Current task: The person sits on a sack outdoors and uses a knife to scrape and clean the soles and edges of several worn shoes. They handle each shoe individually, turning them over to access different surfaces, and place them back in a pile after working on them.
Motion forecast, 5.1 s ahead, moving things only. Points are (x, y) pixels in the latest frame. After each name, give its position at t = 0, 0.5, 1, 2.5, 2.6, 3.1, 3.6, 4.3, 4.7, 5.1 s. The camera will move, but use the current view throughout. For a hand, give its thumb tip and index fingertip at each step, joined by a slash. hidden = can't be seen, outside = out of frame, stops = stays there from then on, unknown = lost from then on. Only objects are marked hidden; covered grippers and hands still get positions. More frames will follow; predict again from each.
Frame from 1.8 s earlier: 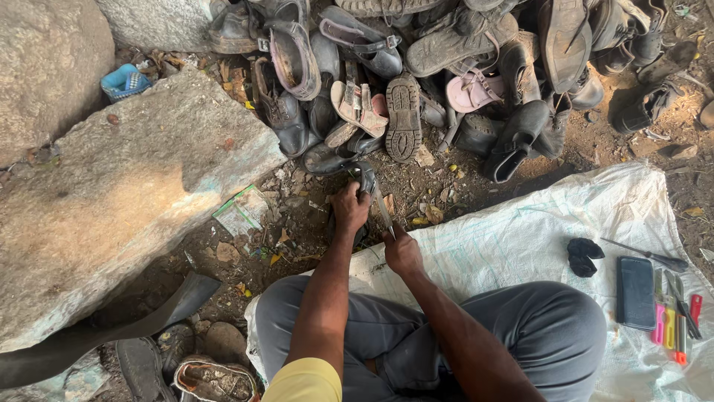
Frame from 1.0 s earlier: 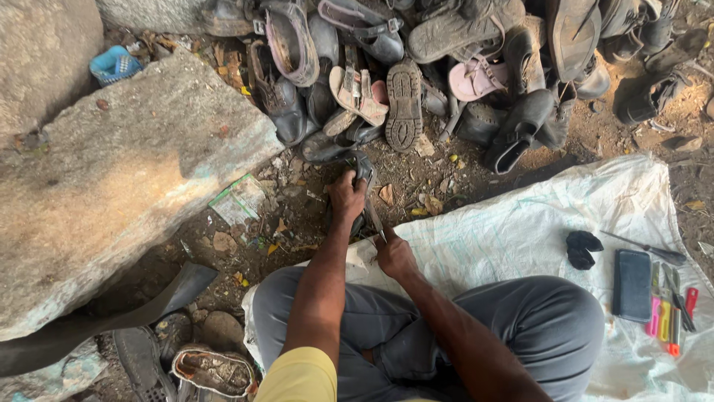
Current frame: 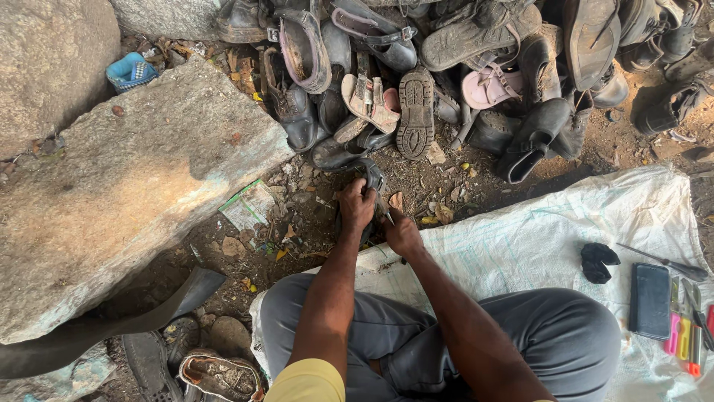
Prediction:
long metal knife: (387, 213) (384, 222) (383, 232) (378, 259) (381, 257) (411, 245) (410, 223) (403, 217) (398, 217) (397, 217)
worn black shoe: (365, 195) (362, 195) (364, 201) (360, 197) (363, 194) (370, 194) (377, 195) stops
left hand: (372, 188)/(366, 185) (370, 185)/(365, 185) (372, 187)/(367, 187) (370, 178)/(363, 176) (384, 201)/(360, 175) (390, 201)/(363, 189) (386, 196)/(374, 199) stops
right hand: (383, 217)/(385, 214) (386, 236)/(391, 227) (383, 245)/(390, 234) (380, 275)/(382, 264) (384, 274)/(387, 260) (413, 249)/(416, 242) (418, 239)/(422, 222) (413, 235)/(411, 220) (410, 255)/(414, 230) (407, 250)/(408, 224)

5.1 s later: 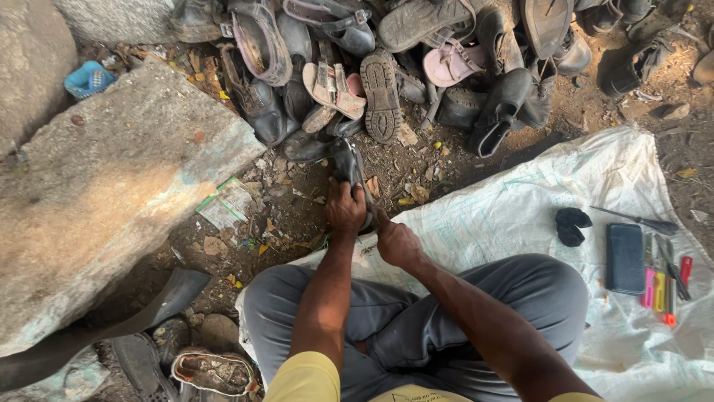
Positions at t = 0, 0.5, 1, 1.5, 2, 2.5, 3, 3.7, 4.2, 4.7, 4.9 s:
long metal knife: (369, 199) (375, 225) (370, 237) (363, 246) (386, 176) (454, 126) (459, 146) (403, 199) (393, 196) (397, 205) (388, 205)
worn black shoe: (353, 183) (353, 183) (350, 181) (349, 178) (351, 178) (349, 172) (351, 173) (340, 197) (334, 194) (344, 191) (341, 191)
balled-up navy sock: hidden hidden hidden hidden hidden (437, 154) (562, 181) stops
left hand: (357, 184)/(348, 182) (354, 179)/(347, 180) (346, 177)/(336, 170) (341, 174)/(342, 180) (335, 174)/(338, 182) (352, 170)/(322, 158) (363, 189)/(364, 185) (360, 189)/(362, 180) (371, 180)/(361, 189) (376, 170)/(366, 183) (376, 170)/(366, 183)
right hand: (381, 231)/(381, 205) (381, 251)/(386, 228) (373, 275)/(384, 247) (363, 280)/(374, 254) (391, 210)/(395, 195) (443, 162)/(450, 139) (464, 177)/(461, 173) (404, 207)/(408, 199) (405, 202)/(402, 198) (403, 209)/(404, 212) (390, 205)/(398, 215)

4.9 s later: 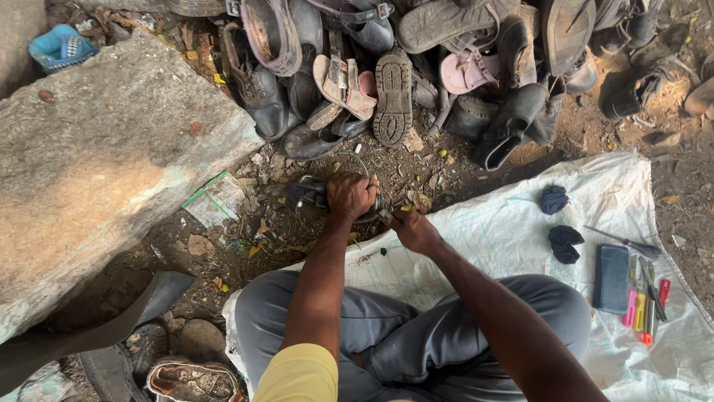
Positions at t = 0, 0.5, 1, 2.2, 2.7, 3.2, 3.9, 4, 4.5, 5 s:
long metal knife: (386, 216) (377, 230) (366, 236) (367, 218) (360, 236) (360, 236) (355, 235) (346, 286) (355, 259) (361, 208)
left hand: (375, 178)/(363, 190) (374, 172)/(361, 189) (369, 170)/(358, 188) (366, 174)/(348, 168) (368, 170)/(347, 164) (363, 166)/(345, 167) (357, 167)/(336, 162) (359, 169)/(336, 161) (306, 152)/(301, 151) (345, 174)/(322, 150)
right hand: (389, 216)/(395, 227) (385, 247)/(388, 248) (372, 253)/(377, 254) (371, 229)/(369, 230) (362, 250)/(365, 250) (364, 252)/(366, 251) (357, 248)/(358, 241) (348, 258)/(348, 247) (365, 271)/(360, 261) (375, 221)/(377, 223)

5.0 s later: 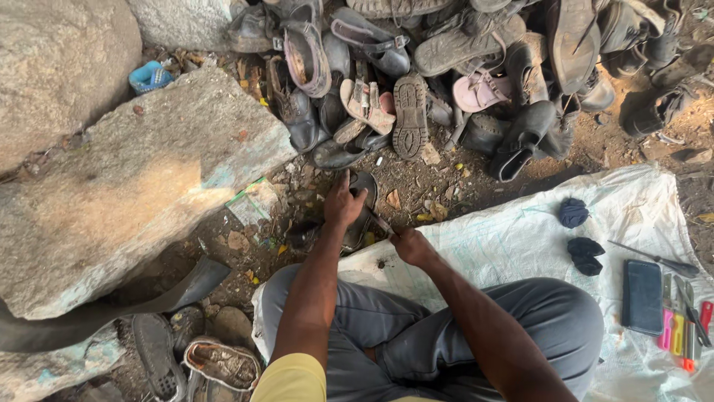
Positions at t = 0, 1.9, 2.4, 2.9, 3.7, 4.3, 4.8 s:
long metal knife: (380, 222) hidden (412, 253) (434, 246) (422, 245) (429, 236) (429, 243)
worn black shoe: (355, 210) (387, 207) (364, 203) (376, 198) (194, 393) stops
dusty grey-black leather shoe: (338, 154) (338, 154) (338, 154) (338, 154) (338, 154) (349, 198) (350, 201)
right hand: (393, 235)/(396, 237) (447, 262)/(442, 257) (433, 266)/(432, 259) (450, 258)/(448, 246) (443, 256)/(441, 245) (444, 250)/(441, 235) (445, 254)/(446, 246)

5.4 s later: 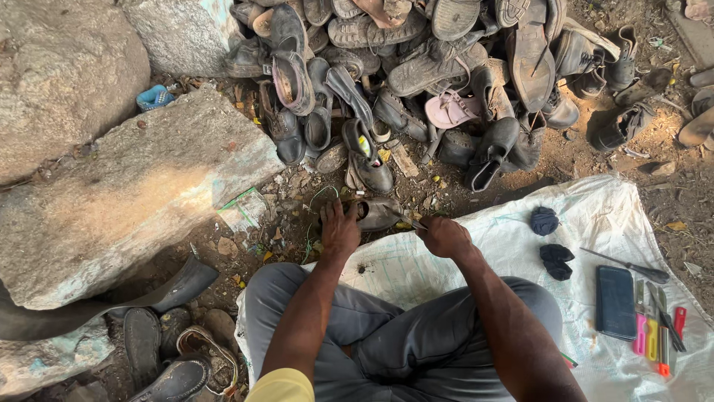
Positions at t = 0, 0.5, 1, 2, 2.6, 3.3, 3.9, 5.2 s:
long metal knife: (407, 220) (388, 220) (373, 221) (370, 230) (371, 234) (361, 245) (360, 242) (370, 241)
left hand: (356, 230)/(355, 205) (357, 227)/(360, 217) (359, 220)/(359, 222) (357, 224)/(356, 221) (358, 223)/(359, 218) (358, 219)/(358, 215) (360, 217)/(361, 214) (342, 223)/(340, 228)
right hand: (419, 231)/(422, 229) (406, 236)/(409, 231) (377, 234)/(380, 224) (377, 245)/(382, 257) (373, 245)/(378, 244) (362, 252)/(358, 259) (358, 245)/(358, 251) (373, 257)/(372, 260)

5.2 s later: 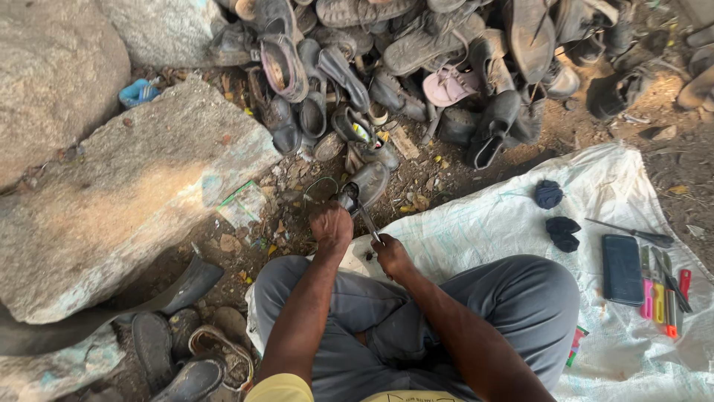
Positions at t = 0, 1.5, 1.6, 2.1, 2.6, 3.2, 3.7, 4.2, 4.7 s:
long metal knife: (369, 226) (354, 235) (355, 251) (360, 246) (366, 238) (373, 234) (372, 242) (364, 245) (376, 255)
dusty grey-black leather shoe: (359, 194) (346, 178) (345, 186) (337, 179) (339, 177) (345, 176) (347, 183) (346, 176) (352, 183)
left hand: (339, 210)/(338, 216) (351, 197)/(340, 202) (347, 192)/(338, 199) (350, 188)/(344, 195) (359, 181)/(352, 193) (373, 202)/(364, 196) (375, 200)/(365, 196) (368, 186)/(362, 191) (383, 223)/(382, 221)
right hand: (374, 241)/(373, 244) (356, 250)/(359, 251) (358, 262)/(361, 261) (362, 260)/(366, 260) (367, 253)/(369, 255) (374, 246)/(378, 245) (370, 255)/(373, 251) (364, 256)/(369, 247) (388, 269)/(389, 260)

